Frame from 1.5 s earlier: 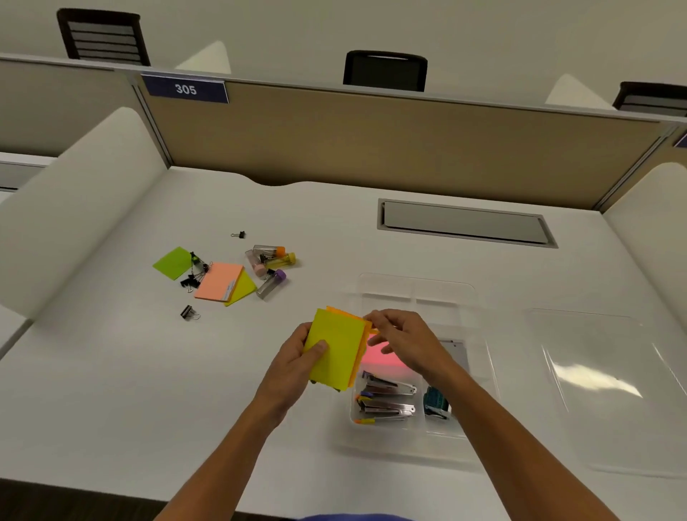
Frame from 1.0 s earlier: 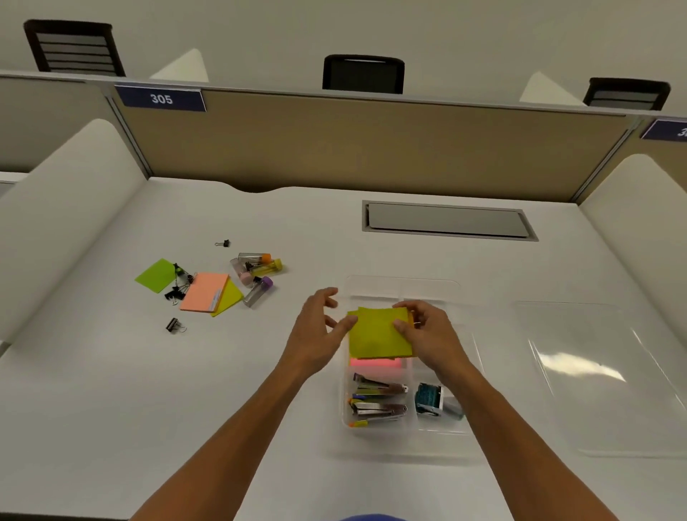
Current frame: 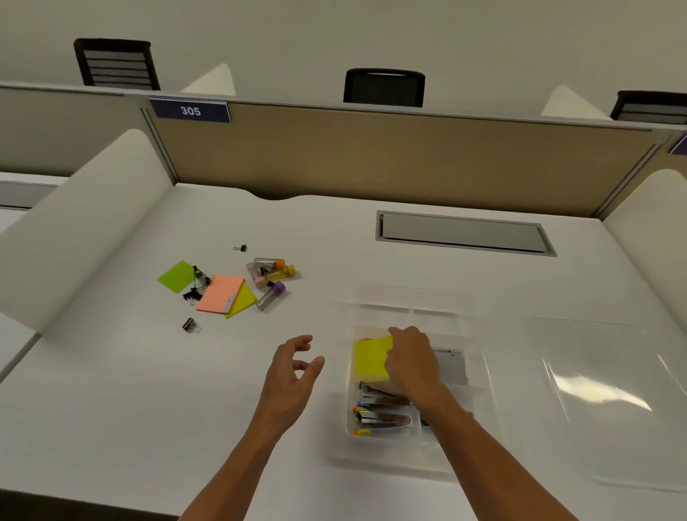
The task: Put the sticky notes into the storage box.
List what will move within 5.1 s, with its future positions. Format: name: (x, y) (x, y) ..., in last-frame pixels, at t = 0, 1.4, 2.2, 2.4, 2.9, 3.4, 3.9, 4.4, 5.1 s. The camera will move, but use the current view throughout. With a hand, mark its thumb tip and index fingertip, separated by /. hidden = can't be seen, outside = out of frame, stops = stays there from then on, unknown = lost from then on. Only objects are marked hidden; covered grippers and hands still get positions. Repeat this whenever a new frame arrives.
green sticky note pad: (177, 276) (177, 276) (177, 276) (182, 272) (189, 274) (182, 297) (171, 308) (194, 322) (299, 336)
salmon, orange and yellow sticky note stack: (222, 294) (222, 294) (222, 294) (218, 292) (217, 291) (214, 319) (206, 326) (246, 318) (369, 332)
left hand: (320, 357)/(310, 336) (239, 349)/(231, 332) (176, 279)/(166, 269) (183, 270)/(165, 261) (190, 288)/(173, 261) (176, 299)/(171, 295) (163, 309)/(164, 306) (179, 319)/(187, 322) (282, 336)/(290, 326)
right hand: (395, 352)/(391, 331) (289, 343)/(279, 331) (212, 304)/(233, 280) (211, 299)/(238, 270) (218, 306)/(244, 263) (217, 337)/(249, 304) (229, 345)/(237, 308) (282, 335)/(279, 311) (402, 335)/(389, 313)

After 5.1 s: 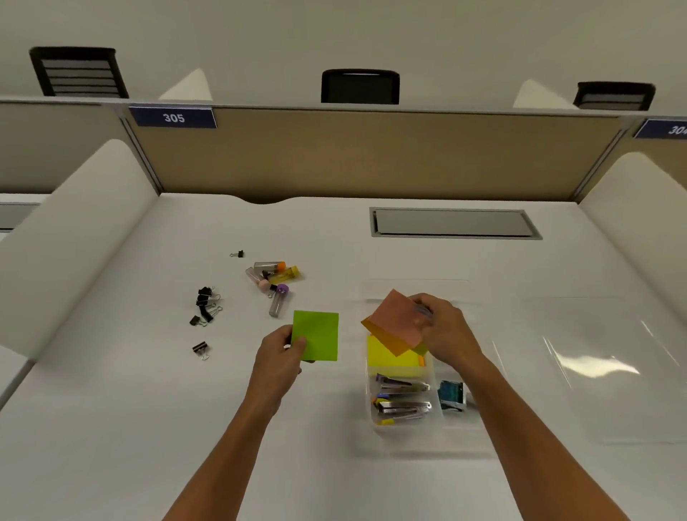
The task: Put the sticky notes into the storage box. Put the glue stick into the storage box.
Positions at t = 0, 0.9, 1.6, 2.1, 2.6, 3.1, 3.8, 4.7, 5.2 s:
green sticky note pad: (316, 335) (332, 346) (341, 354) (343, 354) (370, 337) (394, 339) (394, 348) stops
salmon, orange and yellow sticky note stack: (396, 322) (400, 327) (401, 331) (416, 353) (416, 353) (416, 353) (416, 353) hidden hidden
left hand: (300, 336)/(306, 326) (314, 343)/(321, 334) (324, 349)/(331, 338) (327, 348)/(333, 338) (361, 338)/(354, 326) (385, 344)/(378, 328) (383, 350)/(383, 337) (290, 311)/(283, 298) (253, 290)/(249, 272)
right hand: (417, 324)/(402, 304) (417, 328)/(395, 307) (409, 325)/(385, 311) (399, 331)/(381, 322) (406, 315)/(393, 308) (397, 334)/(398, 314) (417, 340)/(403, 332) (327, 311)/(326, 303) (279, 297)/(288, 284)

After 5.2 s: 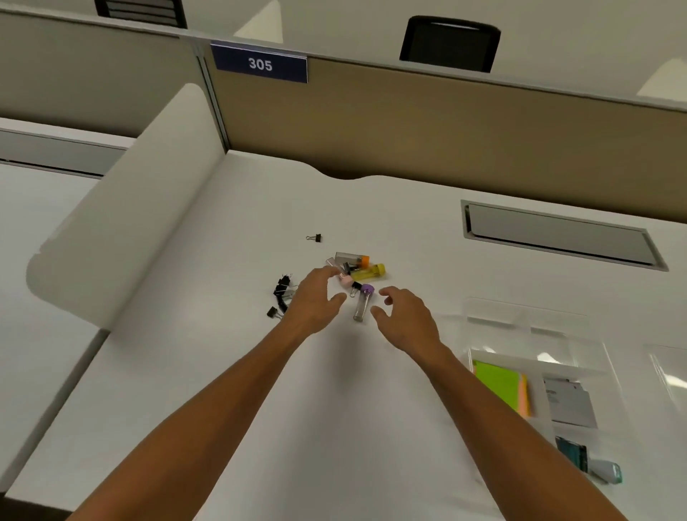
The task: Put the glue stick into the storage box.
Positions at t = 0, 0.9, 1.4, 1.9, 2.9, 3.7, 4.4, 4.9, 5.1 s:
purple-capped glue stick: (364, 302) (367, 322) (413, 322) (516, 321) (511, 330) (480, 338) (485, 324) stops
pink-capped glue stick: (341, 275) (355, 291) (364, 301) (471, 323) (488, 337) (488, 352) stops
left hand: (343, 293)/(338, 269) (326, 298)/(335, 285) (367, 305)/(361, 282) (469, 325)/(464, 309) (491, 338)/(491, 331) (444, 347)/(441, 345) (381, 304)/(379, 293) (341, 265)/(344, 247) (340, 266)/(351, 249)
right hand: (372, 305)/(380, 289) (366, 334)/(375, 329) (416, 340)/(418, 322) (515, 339)/(517, 320) (522, 342)/(516, 325) (509, 344)/(491, 331) (427, 303)/(420, 294) (376, 291)/(376, 260) (377, 295)/(372, 262)

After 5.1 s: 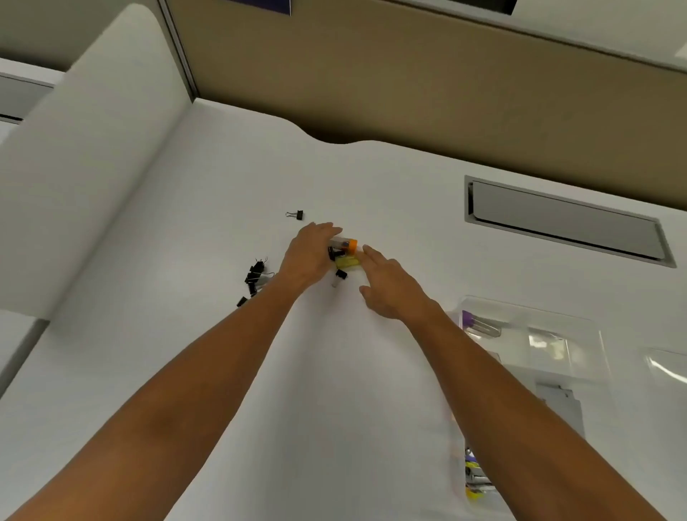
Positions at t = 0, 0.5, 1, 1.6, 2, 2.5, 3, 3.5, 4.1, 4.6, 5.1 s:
orange-capped glue stick: (343, 244) (326, 235) (381, 281) (496, 336) (494, 350) (482, 346) stops
yellow glue stick: (348, 261) (371, 276) (468, 287) (539, 333) (540, 332) (524, 324) (484, 327) (481, 326) (485, 327) (476, 325) (482, 327)
left hand: (323, 251)/(337, 231) (318, 246)/(318, 224) (390, 285)/(381, 264) (473, 328)/(483, 315) (472, 335)/(475, 332) (451, 341)/(457, 324) (364, 374)/(370, 364) (341, 364)/(347, 355) (334, 352)/(340, 343) (339, 352)/(345, 343) (300, 348)/(301, 335)
right hand: (363, 286)/(360, 249) (375, 287)/(379, 274) (481, 288)/(482, 291) (548, 339)/(555, 317) (542, 334)/(552, 315) (524, 328)/(528, 310) (495, 336)/(490, 317) (489, 333)/(478, 325) (479, 344)/(479, 334) (486, 342)/(479, 312) (402, 312)/(400, 283)

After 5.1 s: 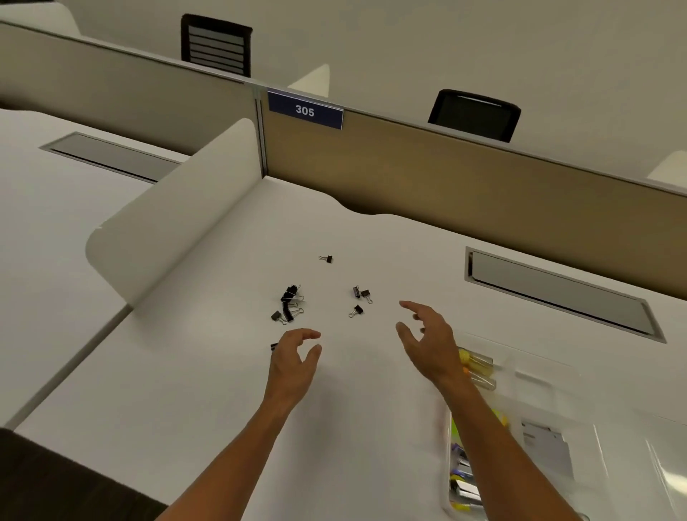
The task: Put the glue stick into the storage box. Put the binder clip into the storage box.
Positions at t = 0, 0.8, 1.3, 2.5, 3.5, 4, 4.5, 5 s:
bunch of black binder clips: (290, 299) (290, 299) (295, 298) (341, 343) (375, 371) (403, 388) (433, 388) (544, 392)
small bunch of black binder clips: (279, 316) (288, 316) (291, 326) hidden (300, 341) (340, 368) (386, 368) (503, 377)
left hand: (318, 347)/(321, 335) (304, 333)/(300, 313) (298, 322)/(288, 316) (290, 326)/(276, 333) (301, 312)/(301, 328) (342, 335)/(352, 346) (387, 341)/(405, 351) (523, 342)/(532, 365)
right hand: (402, 326)/(402, 303) (318, 301)/(294, 278) (298, 302)/(289, 296) (335, 332)/(333, 337) (370, 351)/(369, 357) (400, 369)/(400, 375) (437, 372)/(431, 367) (583, 381)/(550, 372)

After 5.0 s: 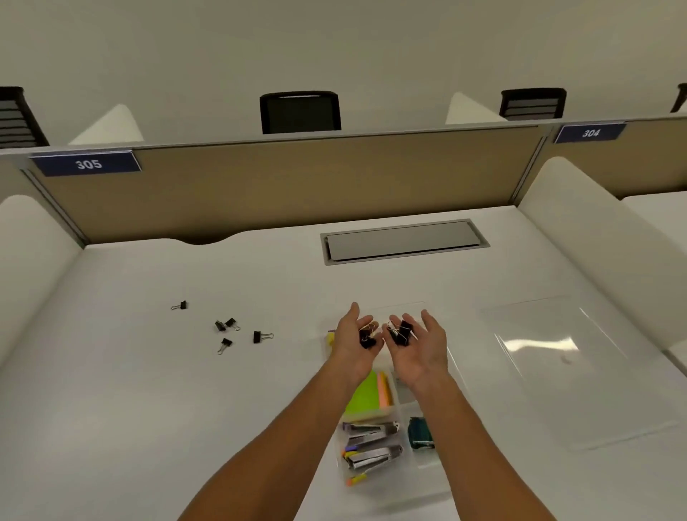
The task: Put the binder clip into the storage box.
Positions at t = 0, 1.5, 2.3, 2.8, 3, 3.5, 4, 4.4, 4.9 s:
small bunch of black binder clips: (367, 338) (405, 344) stops
small black binder clip: (181, 305) (181, 305) (181, 305) (181, 305) (181, 305) (206, 312) (228, 327) (219, 329) (198, 337)
few black binder clips: (227, 331) (227, 331) (227, 331) (227, 331) (227, 331) (234, 331) (242, 352) (243, 354) (239, 358)
left hand: (359, 304)/(378, 319) (307, 287)/(320, 292) (216, 333)/(202, 318) (199, 324)/(184, 305) (206, 316)/(189, 296) (222, 325)/(220, 311) (219, 329)/(219, 328) (214, 325)/(209, 327) (196, 322)/(197, 325)
right hand: (415, 313)/(394, 317) (357, 297)/(346, 305) (228, 340)/(257, 317) (221, 345)/(251, 316) (212, 343)/(239, 313) (224, 335)/(239, 327) (229, 346)/(245, 342) (239, 345)/(247, 356) (232, 343)/(251, 359)

